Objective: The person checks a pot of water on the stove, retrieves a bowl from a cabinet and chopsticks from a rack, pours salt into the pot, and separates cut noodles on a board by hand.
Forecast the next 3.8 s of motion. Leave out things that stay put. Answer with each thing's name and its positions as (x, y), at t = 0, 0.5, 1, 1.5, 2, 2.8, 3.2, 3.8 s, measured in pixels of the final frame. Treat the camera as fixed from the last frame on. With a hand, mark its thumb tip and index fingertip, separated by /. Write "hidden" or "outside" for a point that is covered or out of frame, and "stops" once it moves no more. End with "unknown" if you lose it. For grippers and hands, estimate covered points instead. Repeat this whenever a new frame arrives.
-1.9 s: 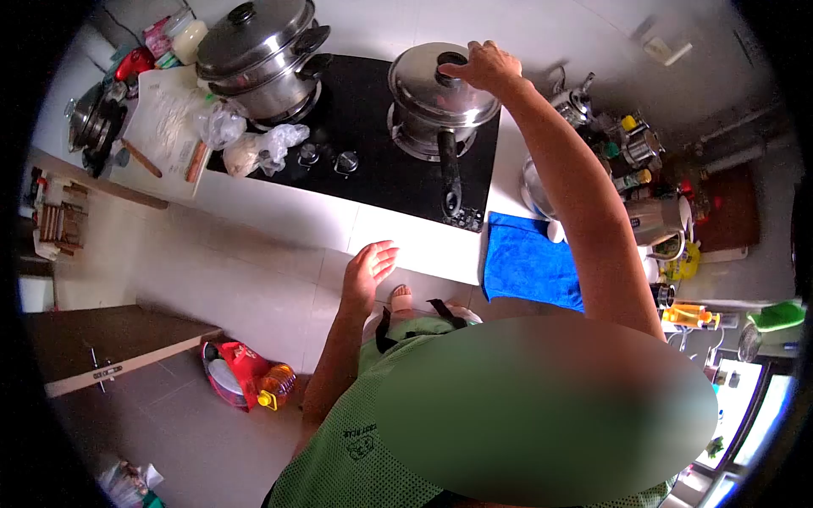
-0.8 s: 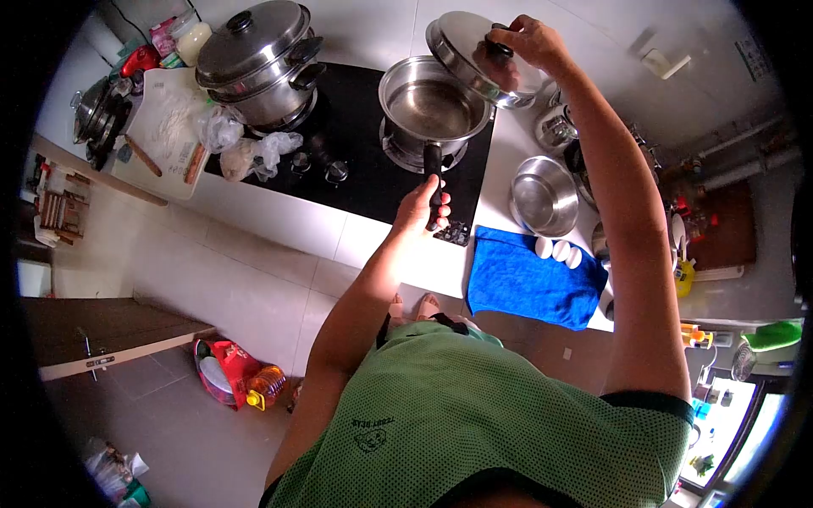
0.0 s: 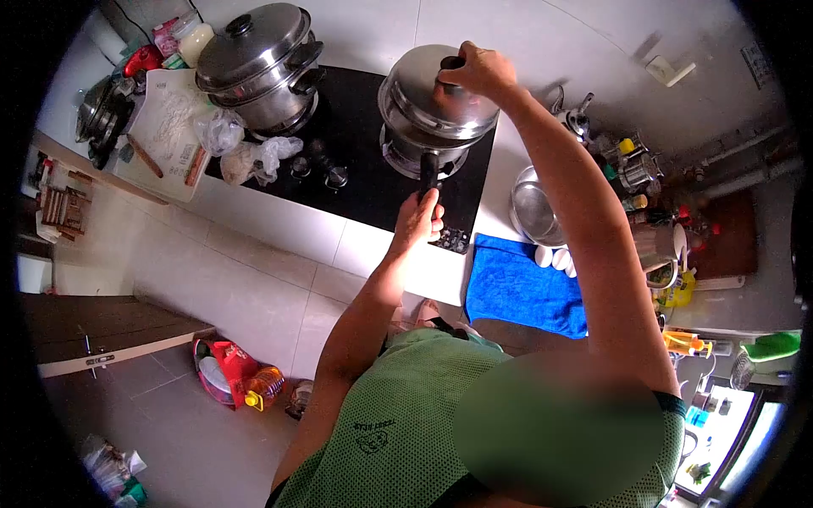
steel saucepan lid with black knob: (443, 90) (433, 100) (430, 101) (437, 101) stops
black smartphone: hidden hidden hidden hidden (685, 347) (657, 328) (660, 329) (616, 347)
left hand: (437, 190)/(437, 197) (430, 190)/(433, 198) (382, 206)/(397, 210) (420, 266)/(412, 282) (508, 290)/(490, 301) (596, 336)/(594, 338) (597, 332)/(595, 334) (580, 322)/(577, 325)
right hand: (442, 78)/(465, 61) (430, 90)/(450, 68) (426, 96)/(448, 71) (482, 120)/(501, 105) (572, 316)/(575, 311) (643, 343)/(661, 333) (649, 343)/(663, 336) (600, 370)/(616, 347)

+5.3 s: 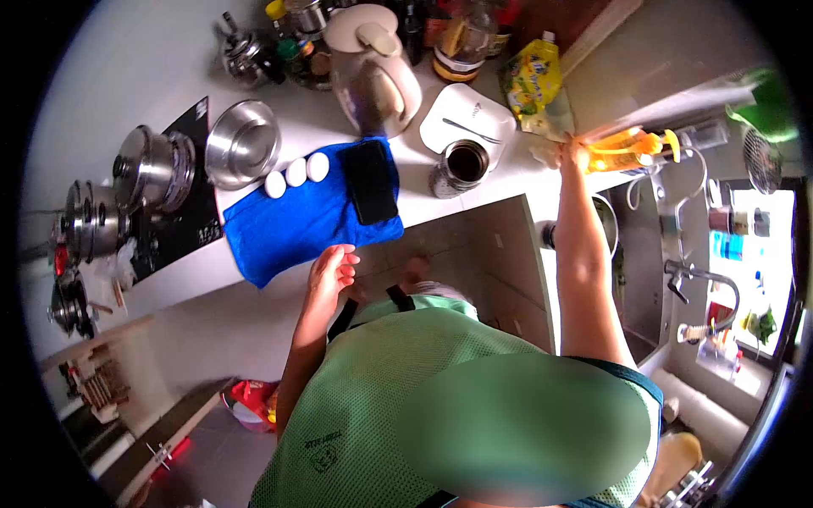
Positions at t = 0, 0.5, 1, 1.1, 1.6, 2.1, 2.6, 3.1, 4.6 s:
white and blue salt bag: (551, 122) (552, 113) (567, 111) (587, 105) (640, 236) (177, 377) (139, 365) (102, 311) (70, 276)
left hand: (338, 249)/(350, 250) (360, 232)/(361, 228) (389, 170)/(349, 172) (388, 169)/(349, 171) (387, 175)/(335, 172) (276, 364)/(233, 308) (171, 377)/(172, 348) (116, 307)/(114, 289) (89, 260)/(97, 250)
right hand: (562, 132)/(562, 140) (558, 125)/(566, 134) (585, 97)/(584, 104) (603, 107)/(598, 111) (676, 234)/(673, 231) (232, 347)/(235, 337) (150, 354)/(145, 329) (127, 293)/(131, 291) (96, 271)/(103, 265)

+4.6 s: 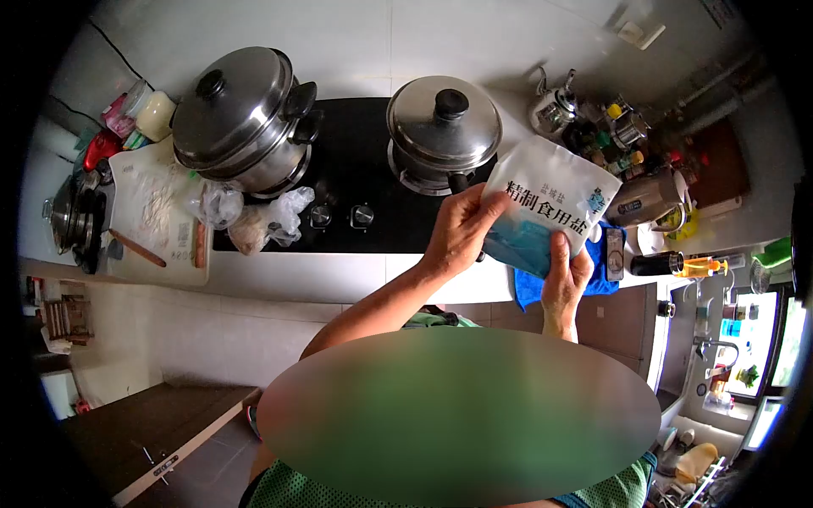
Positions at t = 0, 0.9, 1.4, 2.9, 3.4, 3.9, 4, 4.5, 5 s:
white and blue salt bag: (546, 207) (536, 204) (531, 222) (561, 230) (557, 230) (500, 243) (485, 243) (456, 241) (451, 242)
left hand: (506, 201)/(510, 198) (505, 209)/(496, 206) (523, 230)/(522, 222) (514, 234)/(525, 230) (517, 260)/(517, 246) (475, 284)/(474, 271) (463, 283)/(462, 271) (450, 299)/(438, 269) (446, 297)/(435, 271)
right hand: (559, 234)/(548, 230) (551, 233)/(537, 220) (542, 253)/(536, 242) (581, 252)/(574, 238) (582, 252)/(574, 238) (534, 256)/(523, 257) (518, 256)/(510, 258) (491, 254)/(481, 244) (487, 254)/(474, 246)

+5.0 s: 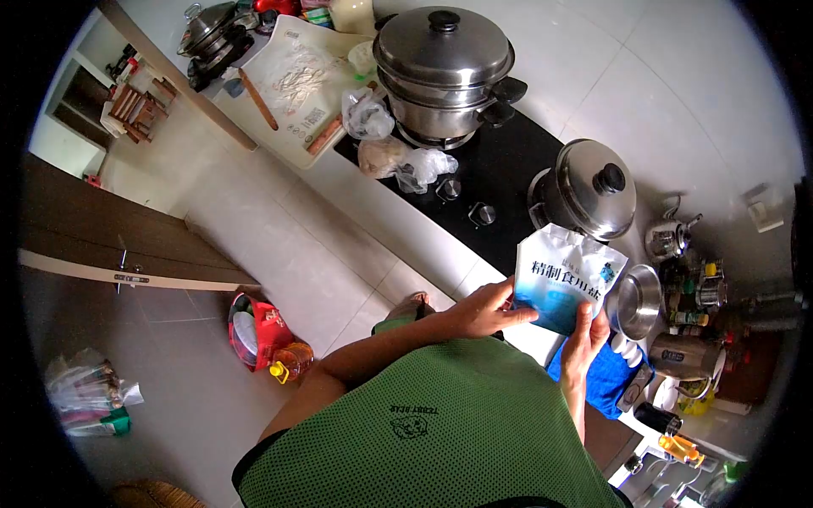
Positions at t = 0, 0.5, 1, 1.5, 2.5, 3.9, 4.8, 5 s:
white and blue salt bag: (564, 278) (563, 279) (561, 278) (557, 277) (545, 276) (548, 295) (526, 294) (476, 262)
right hand: (586, 305)/(577, 293) (583, 305)/(577, 294) (581, 304)/(576, 294) (577, 304)/(571, 293) (559, 305)/(556, 299) (556, 331)/(559, 333) (550, 331)/(552, 334) (494, 298)/(496, 294)

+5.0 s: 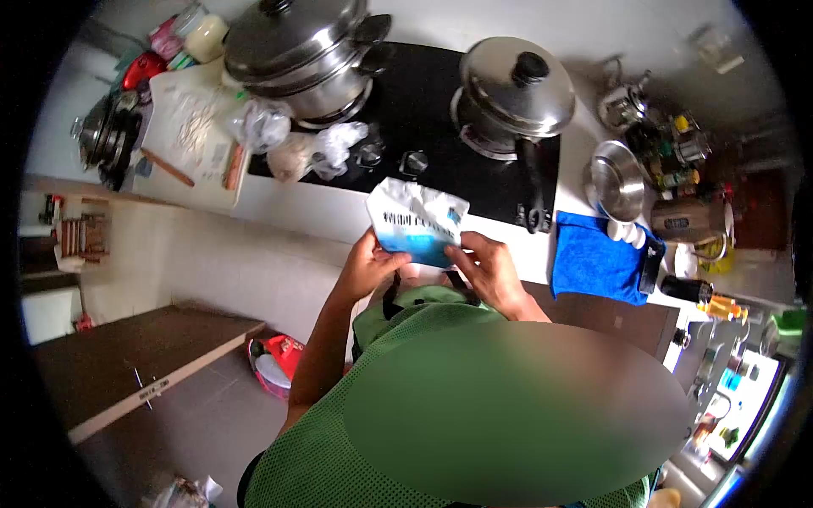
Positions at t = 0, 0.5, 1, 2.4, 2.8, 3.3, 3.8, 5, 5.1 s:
white and blue salt bag: (418, 222) (368, 184) stops
metal-framed cabinet door: hidden hidden hidden (297, 241) (291, 243) (267, 270) stops
metal-framed cabinet door: hidden hidden hidden (413, 274) (430, 304) (438, 292) stops
plain white bowl: hidden hidden hidden (425, 212) (425, 212) (425, 212) (425, 212) (439, 205) (437, 206)
left hand: (407, 253)/(401, 230) (342, 220)/(325, 203) (354, 241)/(359, 240) (266, 316)/(269, 316) (263, 321)/(252, 317) (428, 338)/(434, 332) (415, 343)/(417, 326) (399, 327)/(400, 320) (397, 325)/(398, 318)
right hand: (452, 254)/(454, 247) (384, 201)/(381, 206) (397, 216)/(399, 211) (380, 264)/(385, 259) (412, 351)/(416, 347) (421, 266)/(425, 268) (414, 156)/(409, 159) (452, 217)/(449, 217) (450, 219)/(448, 218)

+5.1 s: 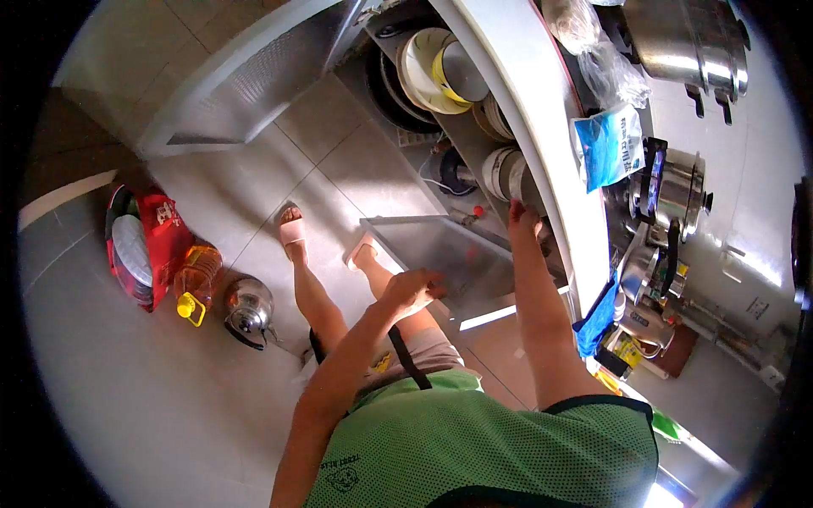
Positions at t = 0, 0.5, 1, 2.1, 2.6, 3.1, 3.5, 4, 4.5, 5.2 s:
plain white bowl: (516, 177) (499, 139) (437, 171) (407, 194) (412, 190) (414, 191) (418, 192) (425, 189) (466, 94) (450, 65)
yellow bowl with grey inside: (461, 71) (461, 71) (461, 71) (456, 71) (502, 124) (519, 178) (516, 173) stops
left hand: (440, 293)/(440, 283) (443, 274)/(440, 262) (431, 218)/(407, 201) (410, 228)/(410, 222) (412, 225)/(412, 218) (415, 227)/(413, 219) (416, 225)/(414, 218) (420, 221)/(418, 213) (448, 212)/(431, 203) (418, 205)/(428, 201)
right hand: (532, 203)/(527, 200) (502, 166)/(501, 164) (465, 182)/(459, 179) (437, 97)/(455, 88) (501, 142)/(527, 137) (511, 184)/(520, 192) (500, 176)/(512, 186) (492, 183)/(502, 172) (483, 122)/(471, 122) (457, 89)/(445, 91)

